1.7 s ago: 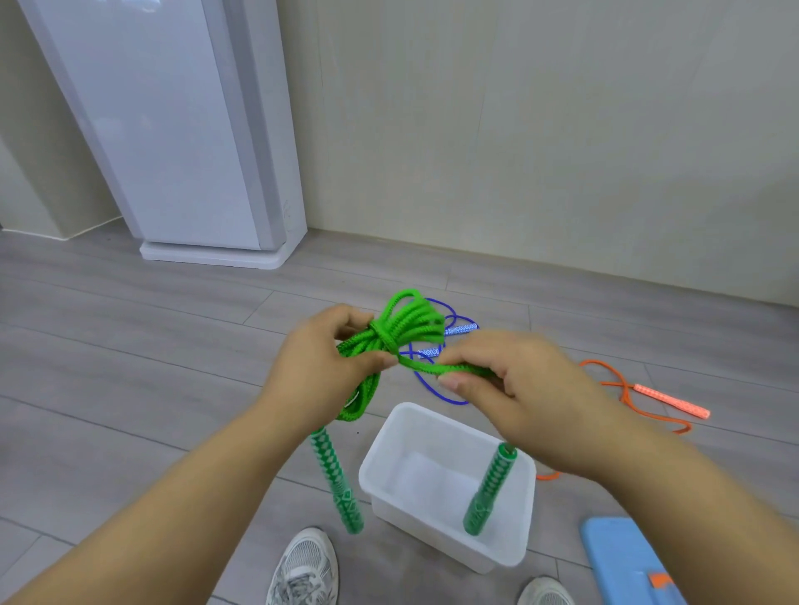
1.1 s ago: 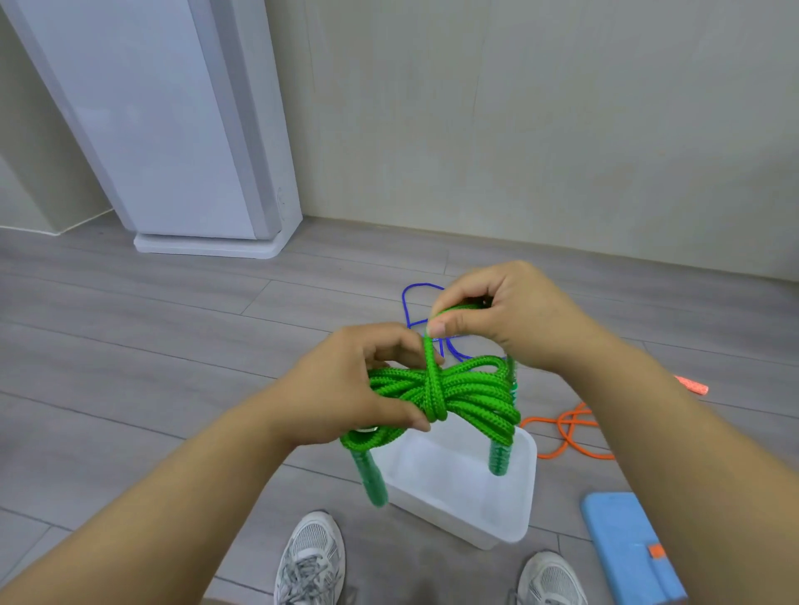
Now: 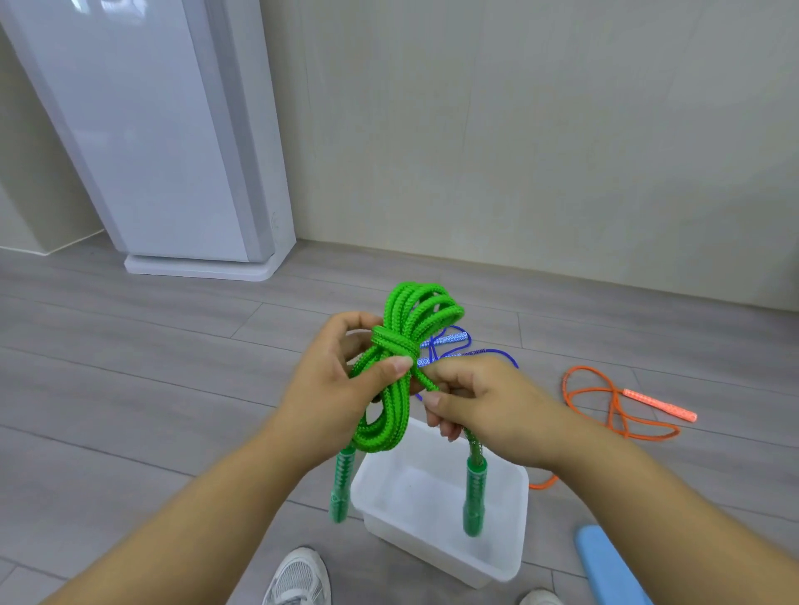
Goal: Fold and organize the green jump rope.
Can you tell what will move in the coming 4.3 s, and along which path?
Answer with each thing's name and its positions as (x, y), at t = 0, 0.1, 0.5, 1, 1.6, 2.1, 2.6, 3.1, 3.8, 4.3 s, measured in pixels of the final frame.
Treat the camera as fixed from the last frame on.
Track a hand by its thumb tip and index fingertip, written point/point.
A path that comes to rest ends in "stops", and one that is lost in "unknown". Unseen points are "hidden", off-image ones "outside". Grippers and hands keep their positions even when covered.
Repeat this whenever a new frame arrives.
green jump rope: (397, 347) (382, 337) (372, 350) (357, 345) (325, 335) (322, 333) (330, 333) (339, 336) (367, 345) (366, 338)
left hand: (404, 361)/(390, 326) (394, 353)/(373, 317) (406, 366)/(390, 331) (397, 342)/(364, 318) (363, 324)/(327, 301) (356, 319)/(321, 309) (365, 326)/(342, 316) (375, 330)/(365, 324) (408, 357)/(393, 332) (400, 343)/(392, 311)
right hand: (420, 395)/(418, 410) (421, 388)/(411, 403) (413, 379)/(411, 394) (409, 403)/(404, 405) (435, 397)/(427, 386) (438, 381)/(432, 357) (450, 337)/(440, 319) (461, 287)/(421, 303) (428, 298)/(431, 295) (414, 296)/(432, 276)

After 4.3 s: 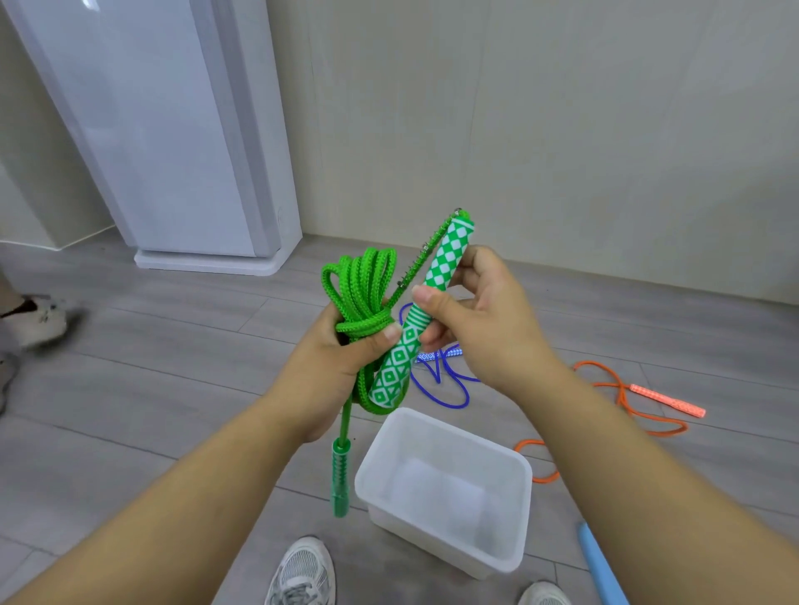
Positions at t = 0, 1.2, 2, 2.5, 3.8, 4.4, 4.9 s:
green jump rope: (366, 328) (382, 324) (398, 324) (407, 314) (377, 322) (392, 329) (389, 306)
left hand: (400, 333)/(392, 302) (416, 316)/(411, 306) (431, 368)/(427, 350) (438, 359)/(444, 336) (419, 350)/(416, 324) (390, 399)/(429, 365) (414, 358)/(425, 347)
right hand: (413, 287)/(431, 266) (416, 300)/(435, 267) (414, 287)/(425, 264) (430, 272)/(443, 247) (409, 328)/(411, 312) (413, 335)/(439, 293) (417, 322)/(416, 306)

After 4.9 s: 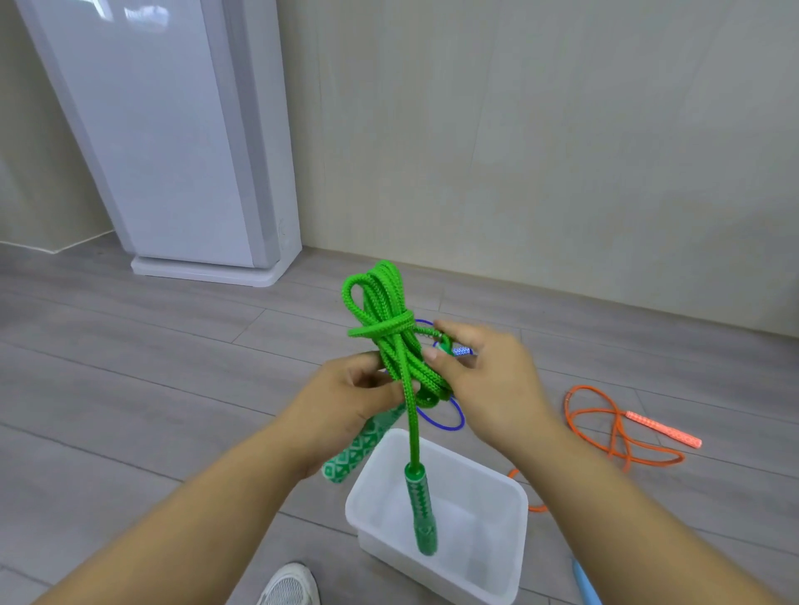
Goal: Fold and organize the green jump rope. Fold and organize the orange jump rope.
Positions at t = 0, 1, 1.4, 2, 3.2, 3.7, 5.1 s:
green jump rope: (392, 329) (488, 318) (511, 318) (451, 379) (622, 505) (588, 537) (482, 513)
white plastic bin: (438, 515) (438, 515) (438, 515) (438, 515) (438, 515) (436, 512) (393, 488)
left hand: (415, 385)/(427, 373) (421, 379)/(436, 376) (416, 402)/(429, 396) (467, 357)/(446, 312) (606, 481)/(605, 464) (482, 507)/(504, 479) (469, 427)/(467, 429)
right hand: (419, 347)/(419, 331) (460, 306)/(465, 309) (492, 303)/(496, 310) (422, 399)/(423, 343) (676, 550)/(683, 533) (600, 551)/(624, 551) (521, 491)/(523, 493)

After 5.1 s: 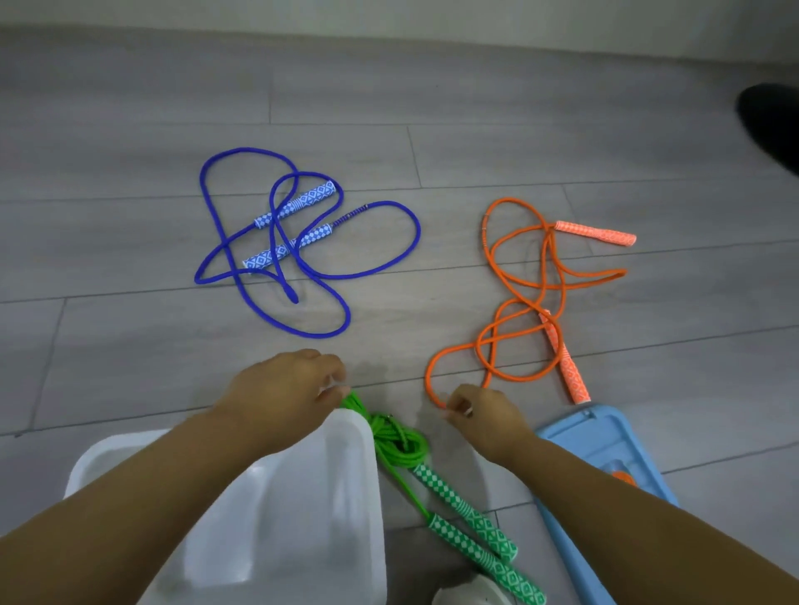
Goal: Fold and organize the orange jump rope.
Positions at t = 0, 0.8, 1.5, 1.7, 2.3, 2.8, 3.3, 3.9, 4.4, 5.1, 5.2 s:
orange jump rope: (531, 299) (528, 295) (601, 309) (594, 345) hidden hidden hidden hidden hidden hidden hidden
left hand: (348, 380)/(347, 375) (448, 347)/(445, 346) (526, 287)/(534, 304) (497, 296)/(515, 317) unknown
right hand: (447, 413)/(450, 409) (541, 359)/(554, 358) (560, 443)/(572, 382) (580, 494)/(594, 441) outside unknown

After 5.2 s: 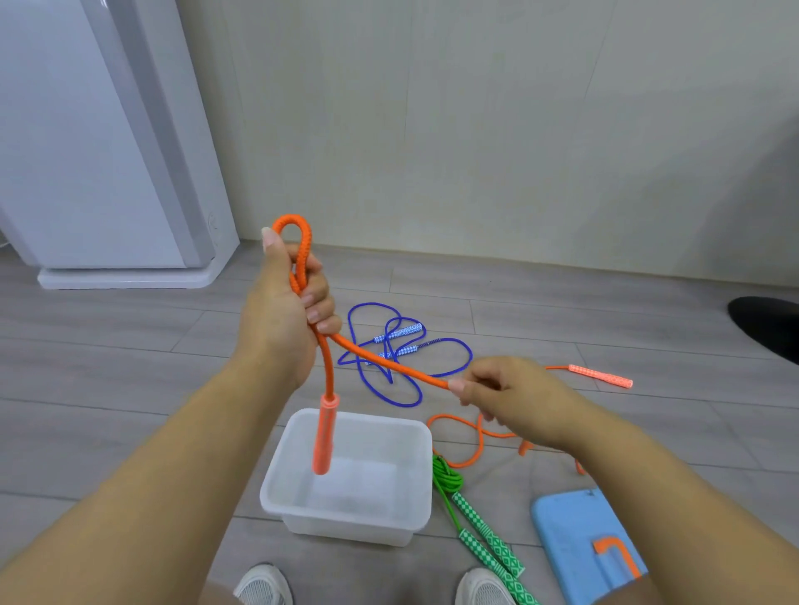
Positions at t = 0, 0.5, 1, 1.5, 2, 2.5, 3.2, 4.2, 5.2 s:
orange jump rope: (312, 312) (340, 335) (407, 333) (388, 323) (327, 289) (337, 285) (339, 291) (282, 322) (375, 345)
left hand: (270, 224)/(316, 268) (327, 251)/(361, 292) (398, 271)/(435, 330) (395, 306)/(411, 324) (328, 257)/(343, 281) (366, 262)/(354, 295) (361, 252)/(369, 287) (278, 240)/(284, 288) (381, 287)/(401, 340)
right hand: (448, 380)/(465, 403) (428, 353)/(428, 358) (409, 292)/(414, 289) (437, 296)/(440, 289) (465, 308)/(459, 306) (363, 344)/(357, 353) (380, 365)/(378, 364) (429, 364)/(428, 371) (392, 290)/(393, 296)

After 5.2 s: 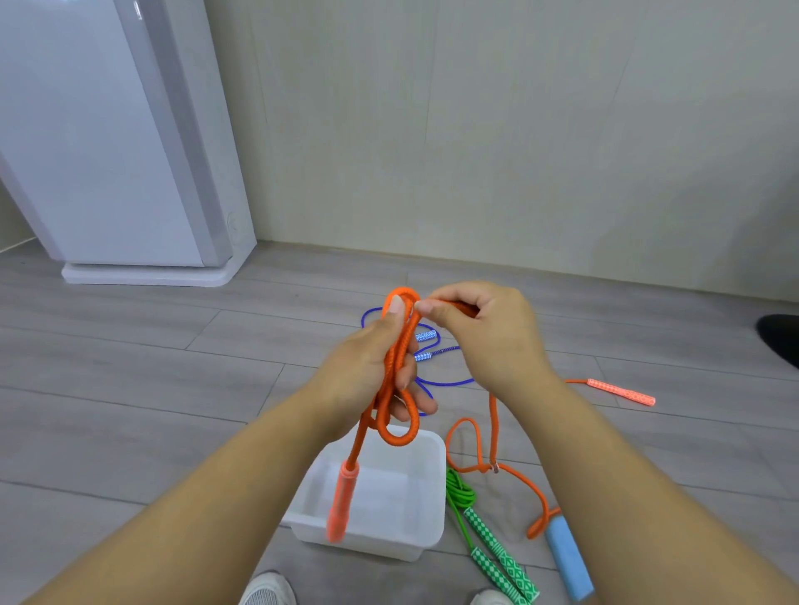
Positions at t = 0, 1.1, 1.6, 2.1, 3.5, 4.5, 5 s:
orange jump rope: (397, 355) (347, 315) (344, 308) (304, 303) (372, 350) (337, 314) (348, 316)
left hand: (406, 296)/(423, 351) (365, 272)/(367, 312) (374, 276)/(374, 310) (306, 255)/(319, 296) (416, 322)/(386, 370) (368, 285)/(356, 302) (381, 292)/(379, 304)
right hand: (416, 298)/(418, 305) (426, 302)/(423, 314) (369, 327)/(358, 335) (383, 345)/(387, 376) (397, 280)/(395, 302) (408, 317)/(403, 326) (374, 335)/(362, 339)

